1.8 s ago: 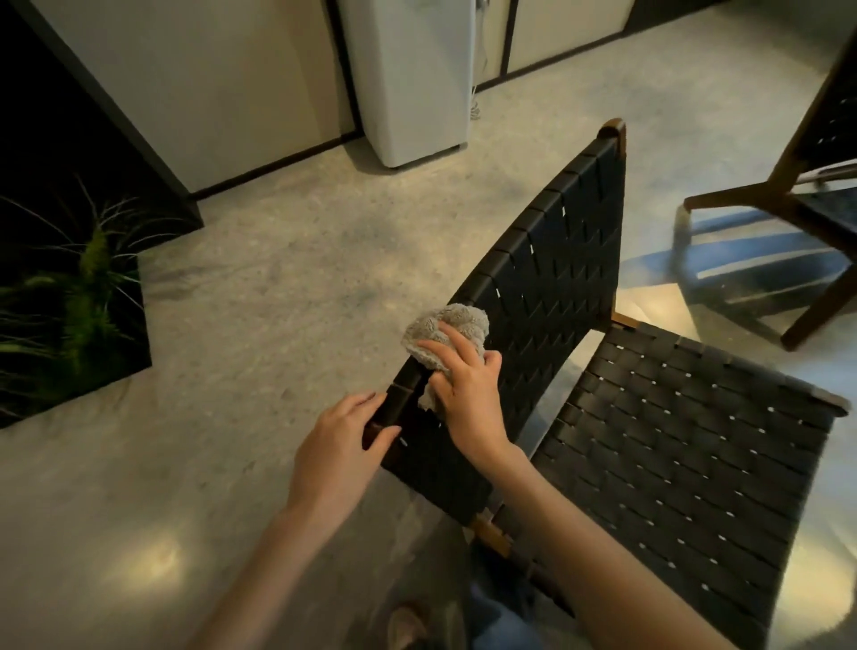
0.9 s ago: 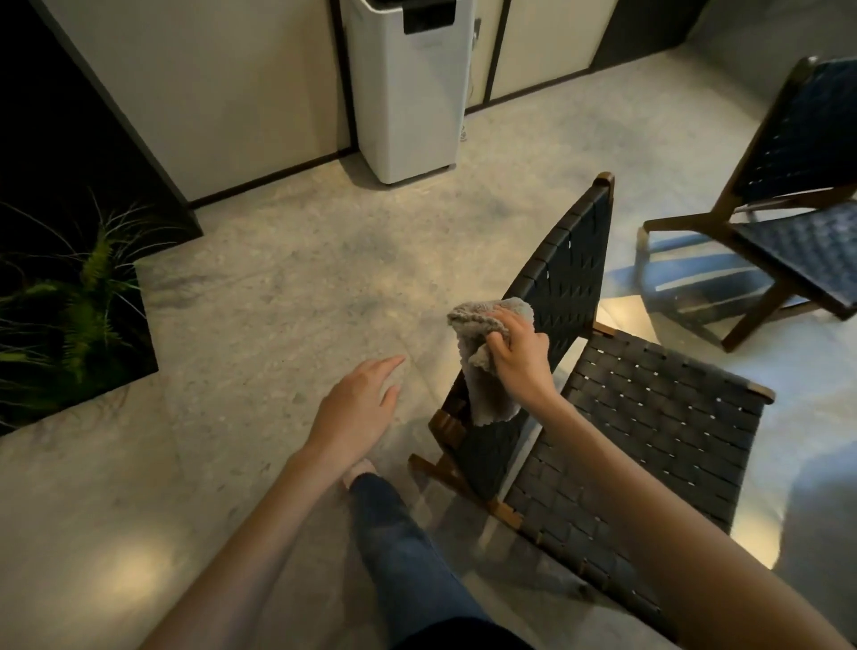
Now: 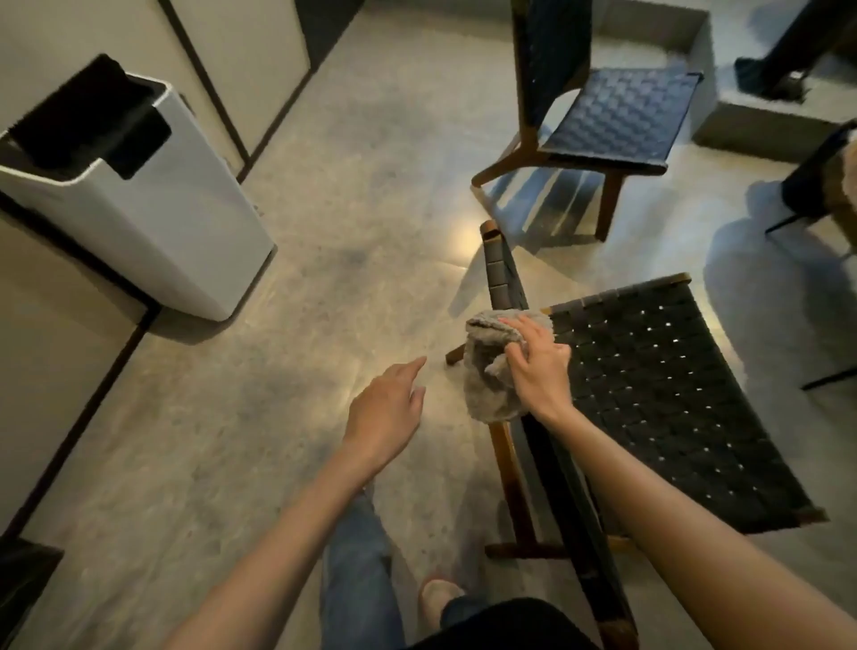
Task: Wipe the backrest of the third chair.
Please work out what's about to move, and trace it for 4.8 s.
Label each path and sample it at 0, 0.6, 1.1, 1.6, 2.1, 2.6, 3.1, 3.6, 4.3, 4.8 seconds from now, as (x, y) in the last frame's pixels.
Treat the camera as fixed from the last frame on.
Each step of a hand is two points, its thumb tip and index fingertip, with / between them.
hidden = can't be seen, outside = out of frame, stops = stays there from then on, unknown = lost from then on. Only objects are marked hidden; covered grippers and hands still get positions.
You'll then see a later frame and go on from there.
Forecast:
gray cleaning cloth: (502, 359) (499, 216) (489, 226) (493, 240) (493, 244) (501, 276) (514, 343) (577, 523) (601, 602) (597, 624)
left hand: (422, 381)/(423, 348) (426, 208)/(440, 198) (472, 186)/(487, 184) (473, 198)/(490, 201) (469, 197)/(491, 196) (467, 250)/(506, 221) (479, 302)/(518, 264) (509, 462)/(567, 434) (516, 492)/(578, 478) (516, 493)/(581, 478)
right hand: (511, 340)/(502, 317) (512, 208)/(524, 192) (473, 237)/(501, 212) (473, 240)/(503, 213) (472, 250)/(502, 223) (474, 271)/(514, 263) (489, 342)/(527, 335) (541, 520)/(591, 508) (615, 592)/(648, 607) (581, 639)/(612, 608)

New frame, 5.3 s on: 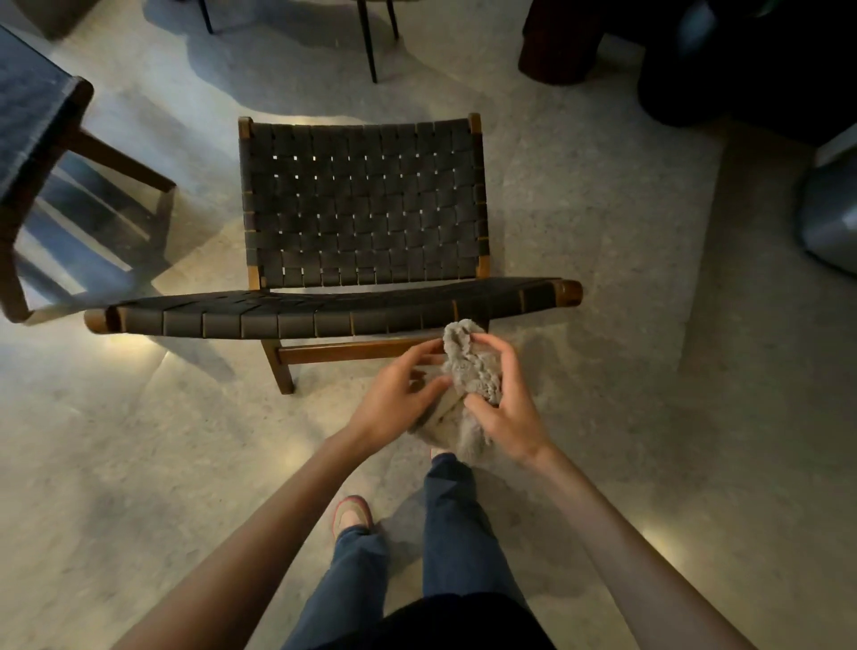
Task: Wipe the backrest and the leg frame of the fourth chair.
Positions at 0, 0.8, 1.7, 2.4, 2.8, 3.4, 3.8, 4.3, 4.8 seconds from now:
gray cleaning cloth: (465, 382) (382, 419) (399, 385) (397, 397) (417, 398) (410, 391) (402, 396) (409, 393) (400, 396)
left hand: (448, 375)/(445, 338) (365, 396)/(365, 399) (395, 357)/(389, 363) (407, 370)/(407, 372) (397, 376)/(399, 375) (402, 375)/(406, 378) (395, 379)/(404, 377) (393, 378)/(391, 375) (390, 377)/(391, 379)
right hand: (459, 396)/(471, 337) (399, 396)/(404, 391) (410, 389)/(401, 392) (399, 397)/(418, 374) (418, 396)/(428, 375) (430, 384)/(426, 377) (395, 409)/(387, 396) (413, 376)/(432, 361) (401, 391)/(406, 374)

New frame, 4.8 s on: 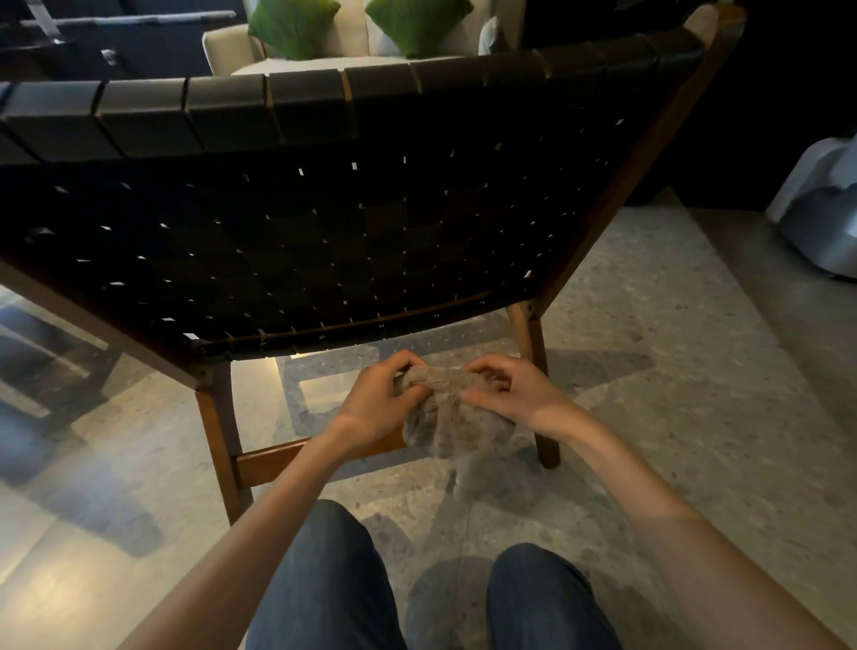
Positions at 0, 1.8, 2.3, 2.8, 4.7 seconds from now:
gray cleaning cloth: (453, 413) hidden hidden (550, 224) (539, 294)
left hand: (427, 382)/(430, 376) (447, 242)/(488, 188) (447, 257)/(477, 198) (436, 273)/(472, 216) (423, 283)/(468, 221)

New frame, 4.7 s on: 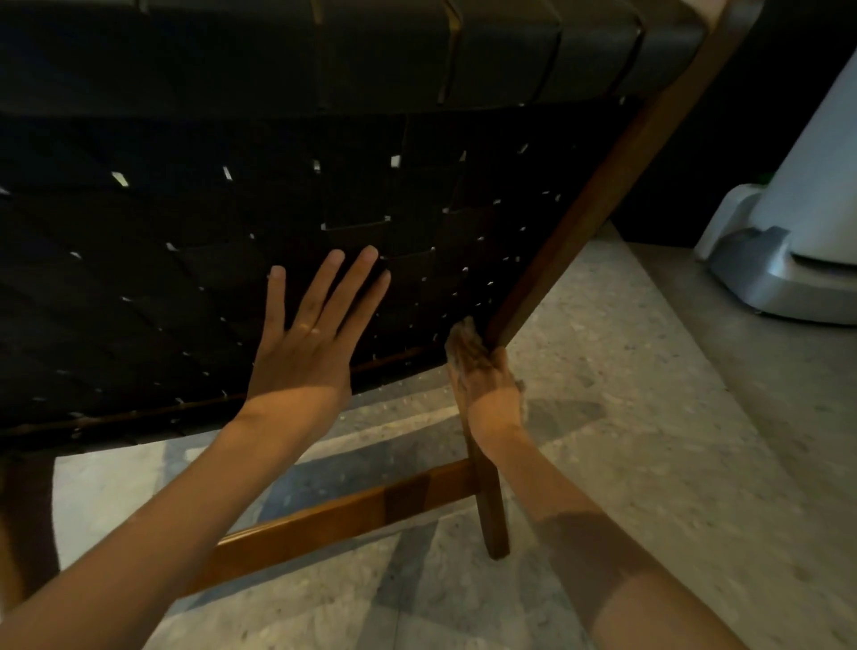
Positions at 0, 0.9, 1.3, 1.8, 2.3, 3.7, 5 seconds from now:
gray cleaning cloth: (479, 355) (511, 186) (448, 348) (477, 179) (422, 331) (346, 204) (258, 197)
left hand: (315, 352)/(374, 269) (326, 320)/(367, 233) (320, 326)/(367, 240) (278, 312)/(314, 232) (256, 316)/(307, 243) (177, 319)/(192, 233) (68, 347)/(28, 227)
right hand: (465, 363)/(445, 325) (482, 208)/(497, 156) (434, 368)/(422, 332) (437, 178)/(424, 145) (414, 360)/(371, 351) (313, 212)/(286, 184) (207, 162)/(133, 130)

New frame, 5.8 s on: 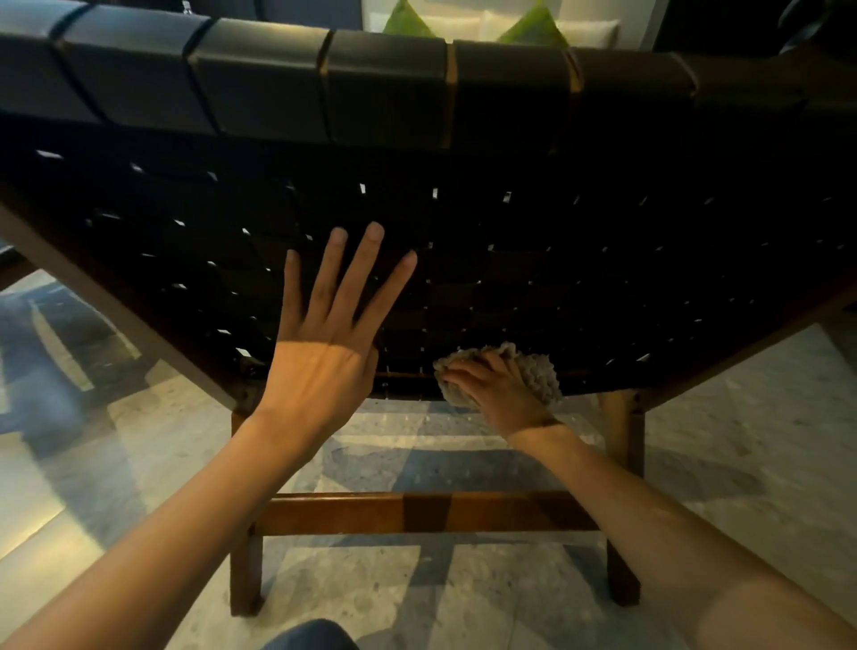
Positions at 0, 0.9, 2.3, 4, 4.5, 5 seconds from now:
gray cleaning cloth: (498, 375) (470, 262) (374, 227) (329, 315) (306, 374) (134, 218)
left hand: (359, 326)/(399, 250) (309, 324)/(317, 236) (146, 278)/(25, 203) (137, 294)/(20, 210) (125, 301)/(23, 222) (55, 311)/outside
right hand: (464, 391)/(439, 372) (435, 262)/(390, 239) (323, 221)/(283, 191) (294, 333)/(252, 305) (291, 396)/(238, 372) (75, 200)/(36, 147)

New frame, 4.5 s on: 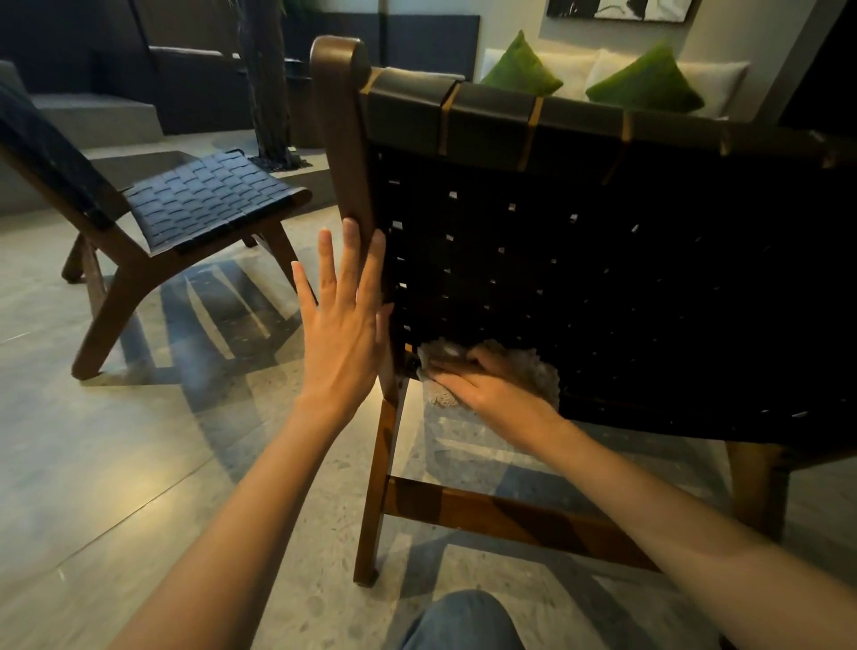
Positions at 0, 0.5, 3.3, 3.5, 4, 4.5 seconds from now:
gray cleaning cloth: (489, 375) (447, 235) (493, 385) (555, 403) (732, 441) (798, 464)
left hand: (390, 295)/(363, 229) (345, 296)/(335, 222) (413, 423)/(420, 352) (462, 429)/(464, 377) (620, 444)/(631, 390) (635, 446)/(648, 397)
right hand: (470, 392)/(433, 364) (410, 218)/(401, 179) (453, 391)/(446, 367) (514, 404)/(502, 372) (686, 439)/(667, 398) (782, 461)/(767, 412)

